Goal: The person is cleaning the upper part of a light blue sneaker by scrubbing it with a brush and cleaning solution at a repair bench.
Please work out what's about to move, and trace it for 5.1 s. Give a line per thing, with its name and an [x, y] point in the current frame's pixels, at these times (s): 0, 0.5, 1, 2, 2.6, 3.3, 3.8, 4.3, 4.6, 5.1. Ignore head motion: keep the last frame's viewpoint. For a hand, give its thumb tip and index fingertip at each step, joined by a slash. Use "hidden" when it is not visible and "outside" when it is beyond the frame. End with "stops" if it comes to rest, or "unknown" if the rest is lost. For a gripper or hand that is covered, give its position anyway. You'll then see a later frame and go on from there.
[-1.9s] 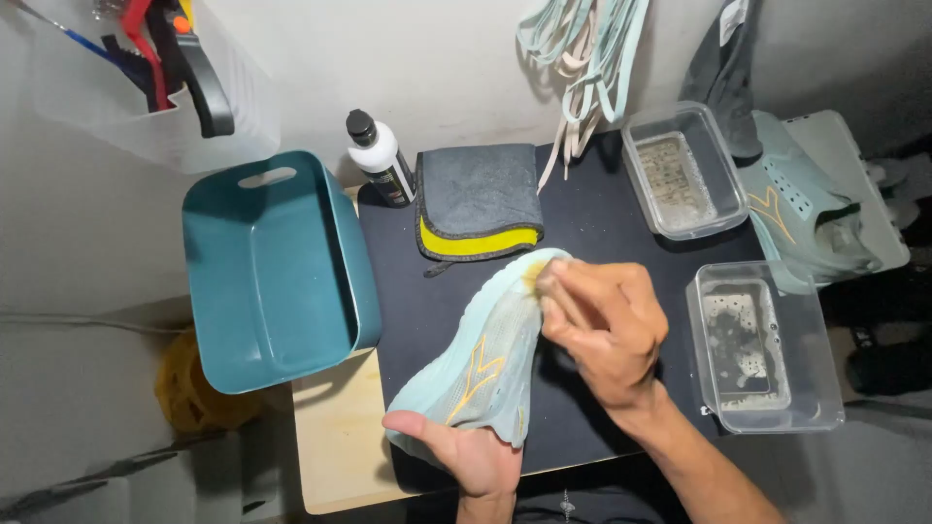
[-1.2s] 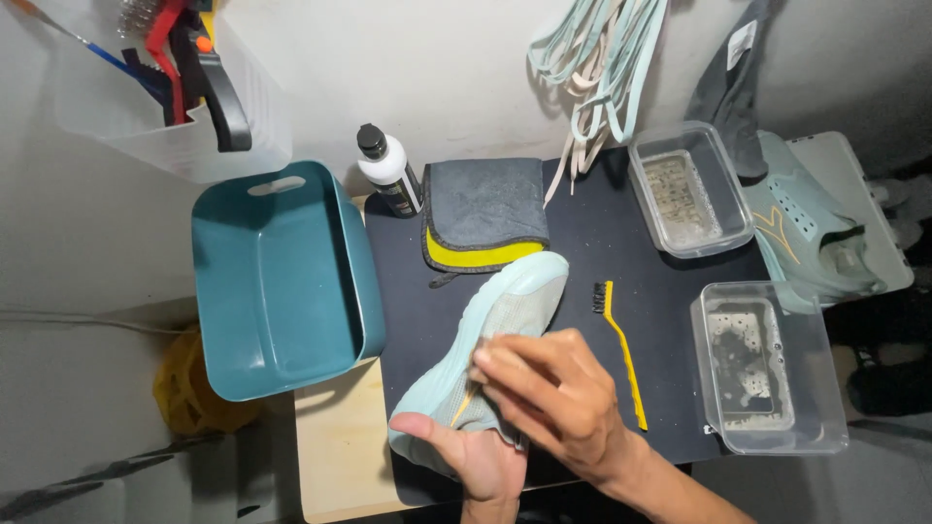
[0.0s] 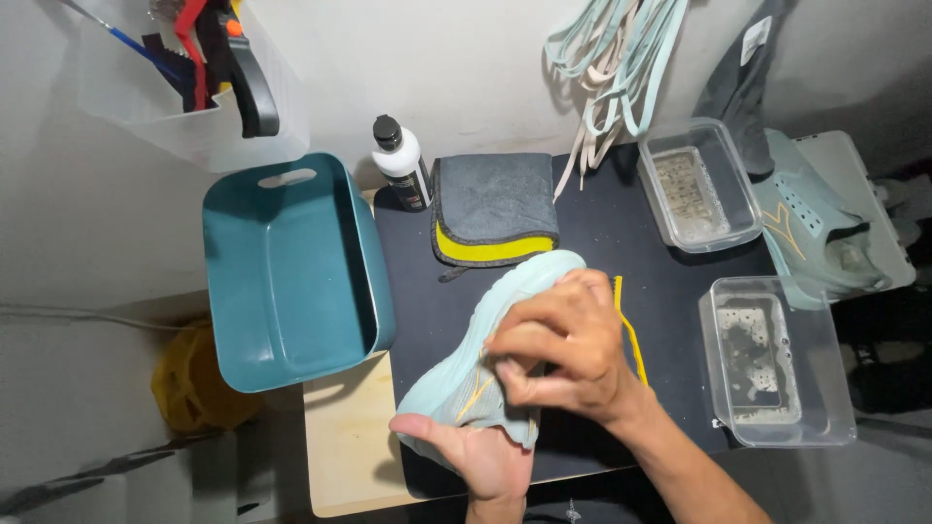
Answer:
light blue sneaker: [478, 364] [486, 350] [488, 350] [477, 345] [488, 353] [486, 336] [492, 334] [490, 330] [485, 338] [480, 342]
wooden scrub brush: [521, 358] [539, 351] [544, 331] [525, 359] [550, 313] [491, 420] [508, 410] [500, 413] [482, 420] [510, 385]
left hand: [400, 421]/[490, 326] [387, 402]/[482, 309] [384, 379]/[483, 307] [386, 382]/[476, 308] [407, 389]/[502, 314] [385, 383]/[489, 309] [369, 387]/[488, 315] [375, 386]/[486, 320] [396, 403]/[500, 321] [426, 411]/[509, 401]
right hand: [503, 352]/[491, 349] [515, 349]/[508, 348] [519, 332]/[517, 318] [500, 359]/[498, 347] [521, 318]/[524, 307] [458, 465]/[453, 463] [474, 450]/[471, 447] [471, 412]/[465, 409] [445, 448]/[443, 447] [488, 381]/[480, 377]

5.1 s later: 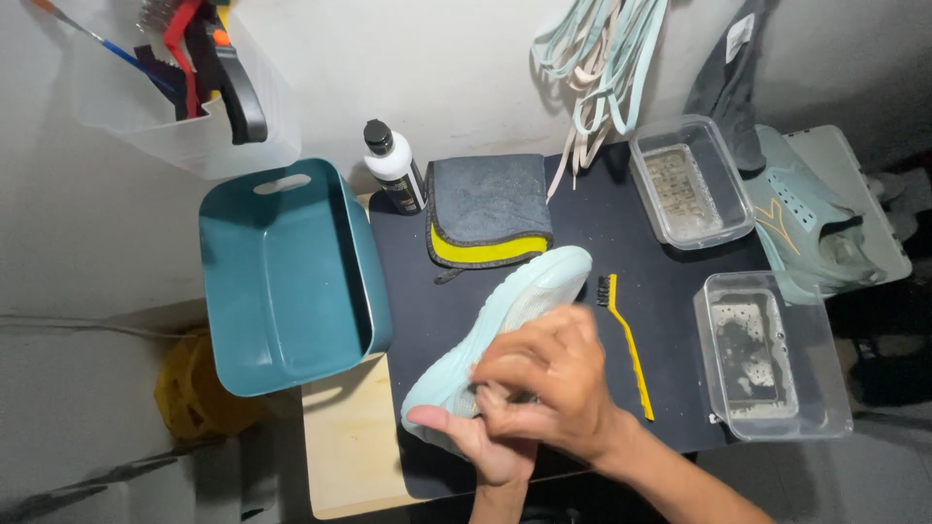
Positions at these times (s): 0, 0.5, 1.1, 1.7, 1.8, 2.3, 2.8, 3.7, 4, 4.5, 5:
light blue sneaker: [478, 341] [488, 361] [488, 329] [487, 341] [487, 337] [488, 357] [486, 368] [486, 378] [472, 379] stops
wooden scrub brush: [507, 381] [561, 277] [499, 411] [551, 325] [583, 275] [583, 288] [551, 317] [588, 315] [530, 355] [540, 341] [552, 289]
left hand: [426, 410]/[507, 399] [416, 414]/[495, 318] [399, 392]/[471, 398] [371, 383]/[471, 303] [373, 381]/[478, 304] [406, 339]/[481, 334] [423, 325]/[509, 323] [463, 425]/[494, 367] [515, 444]/[548, 423] [533, 469]/[540, 424] [532, 384]/[493, 343]
right hand: [485, 378]/[477, 374] [533, 275]/[540, 258] [468, 446]/[470, 429] [522, 331]/[533, 309] [557, 279]/[575, 255] [600, 274]/[595, 227] [545, 331]/[553, 288] [592, 306]/[610, 273] [521, 378]/[521, 337] [548, 351]/[507, 339] [533, 322]/[541, 272]

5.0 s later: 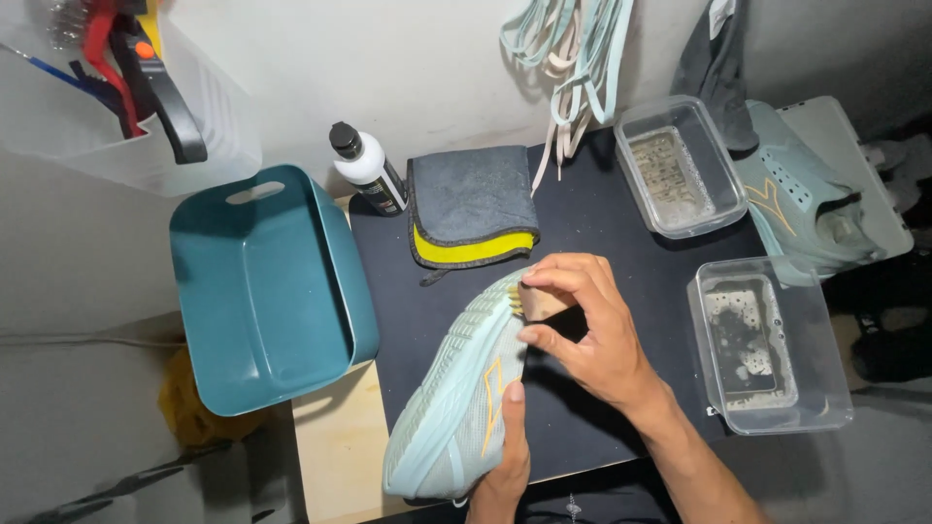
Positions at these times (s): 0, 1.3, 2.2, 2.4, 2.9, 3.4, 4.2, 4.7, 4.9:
light blue sneaker: [462, 393] [454, 374] [466, 335] [514, 279] [534, 253] [546, 278] [504, 300] [515, 311] [501, 310]
wooden scrub brush: [539, 300] [492, 367] [876, 357] [819, 357] [764, 338] [765, 331] [792, 332] [646, 305] [572, 299]
left hand: [525, 392]/[484, 352] [513, 470]/[502, 439] [490, 346]/[480, 303] [469, 282]/[512, 248] [455, 233]/[523, 231] [472, 252]/[549, 250] [551, 336]/[540, 298] [569, 364]/[563, 313] [562, 343]/[561, 311]
right hand: [521, 335]/[527, 281] [459, 454]/[453, 449] outside/[848, 316] [817, 367]/[844, 341] [744, 351]/[781, 331] [736, 342]/[774, 315] [782, 358]/[824, 319] [674, 318]/[663, 276] [587, 320]/[576, 271]

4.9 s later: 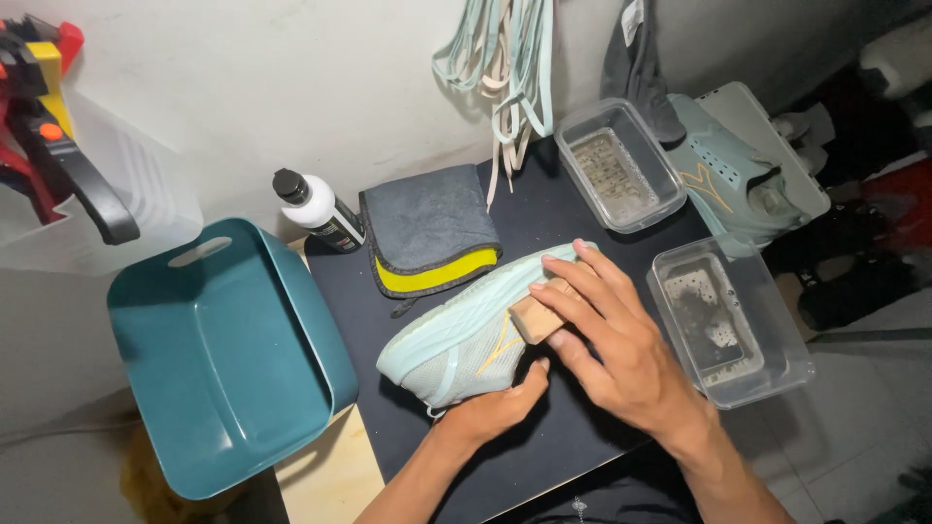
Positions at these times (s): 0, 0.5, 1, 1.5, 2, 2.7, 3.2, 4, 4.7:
light blue sneaker: [475, 332] [471, 308] [462, 302] [461, 299] [468, 299] [453, 292] [447, 287] [480, 315] [461, 346]
wooden scrub brush: [542, 313] [535, 293] [527, 286] [477, 343] [471, 383] [500, 318] [472, 385] [517, 375] [477, 439]
left hand: [540, 354]/[533, 322] [522, 372]/[517, 304] [411, 330]/[473, 278] [418, 327]/[482, 289] [414, 333]/[486, 304] [392, 328]/[455, 272] [375, 334]/[439, 271] [373, 355]/[457, 304] [399, 427]/[491, 363]
right hand: [560, 331]/[541, 285] [501, 319]/[527, 286] [491, 319]/[516, 292] [464, 376]/[480, 339] [459, 420]/[472, 382] [475, 366]/[493, 334] [460, 425]/[480, 399] [504, 433]/[531, 403] [489, 499]/[487, 464]

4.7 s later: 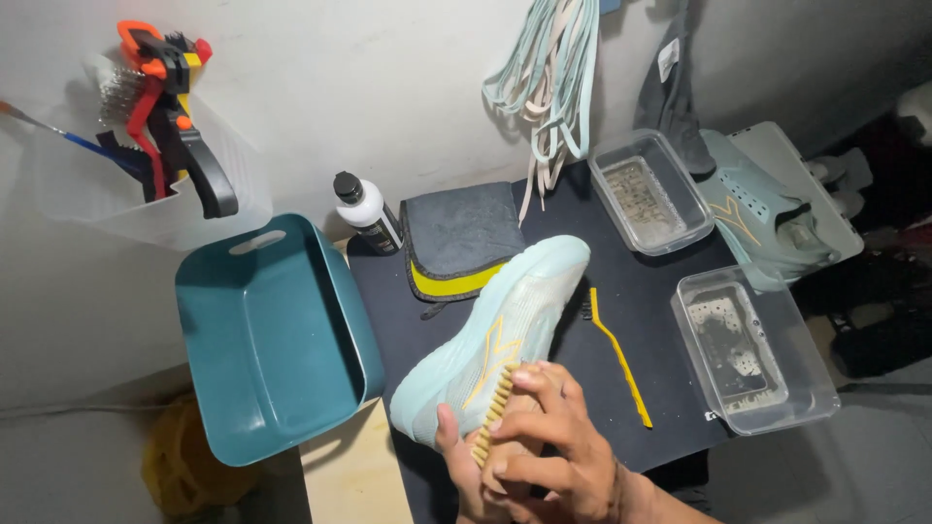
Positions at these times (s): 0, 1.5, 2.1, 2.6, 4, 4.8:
light blue sneaker: [492, 338] [527, 390] [513, 388] [491, 402] [490, 402] [498, 407]
wooden scrub brush: [504, 419] [627, 334] [600, 319] [594, 327] [532, 339] [544, 344]
left hand: [430, 407]/[518, 357] [539, 404]/[480, 426] [493, 318]/[447, 345] [522, 312]/[474, 336] [507, 299]/[471, 331] [499, 362]/[477, 377]
right hand: [512, 475]/[512, 443] [668, 330]/[617, 298] [639, 323]/[603, 281] [603, 342]/[587, 301] [519, 384]/[516, 347] [538, 382]/[541, 354]

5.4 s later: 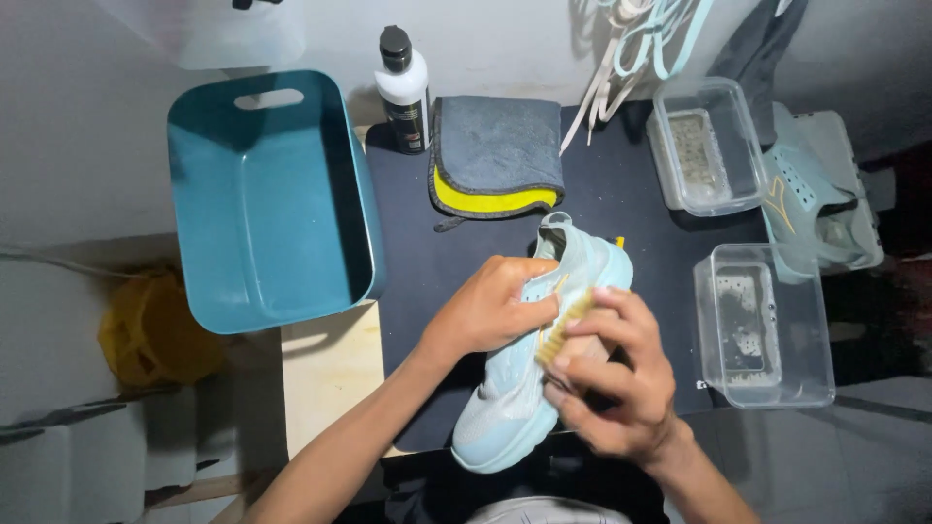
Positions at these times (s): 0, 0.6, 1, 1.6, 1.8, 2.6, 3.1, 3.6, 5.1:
light blue sneaker: [530, 346] [532, 349] [535, 348] [510, 364] [515, 369] [515, 370] [517, 365] [510, 361] [498, 348]
wooden scrub brush: [574, 338] [575, 342] [622, 275] [579, 297] [573, 337] [585, 275] [592, 272] [545, 311] [551, 310]
left hand: [564, 295]/[532, 309] [571, 302]/[531, 314] [550, 255]/[531, 296] [537, 254]/[503, 286] [543, 269]/[504, 296] [528, 275]/[489, 310] [529, 280]/[500, 309] [532, 271]/[498, 299] [515, 244]/[487, 278]
right hand: [549, 393]/[555, 372] [556, 399]/[556, 381] [599, 296]/[616, 268] [553, 342]/[562, 316] [544, 369]/[550, 346] [555, 323]/[565, 298] [564, 324]/[567, 294] [510, 384]/[504, 358] [530, 357]/[528, 341]

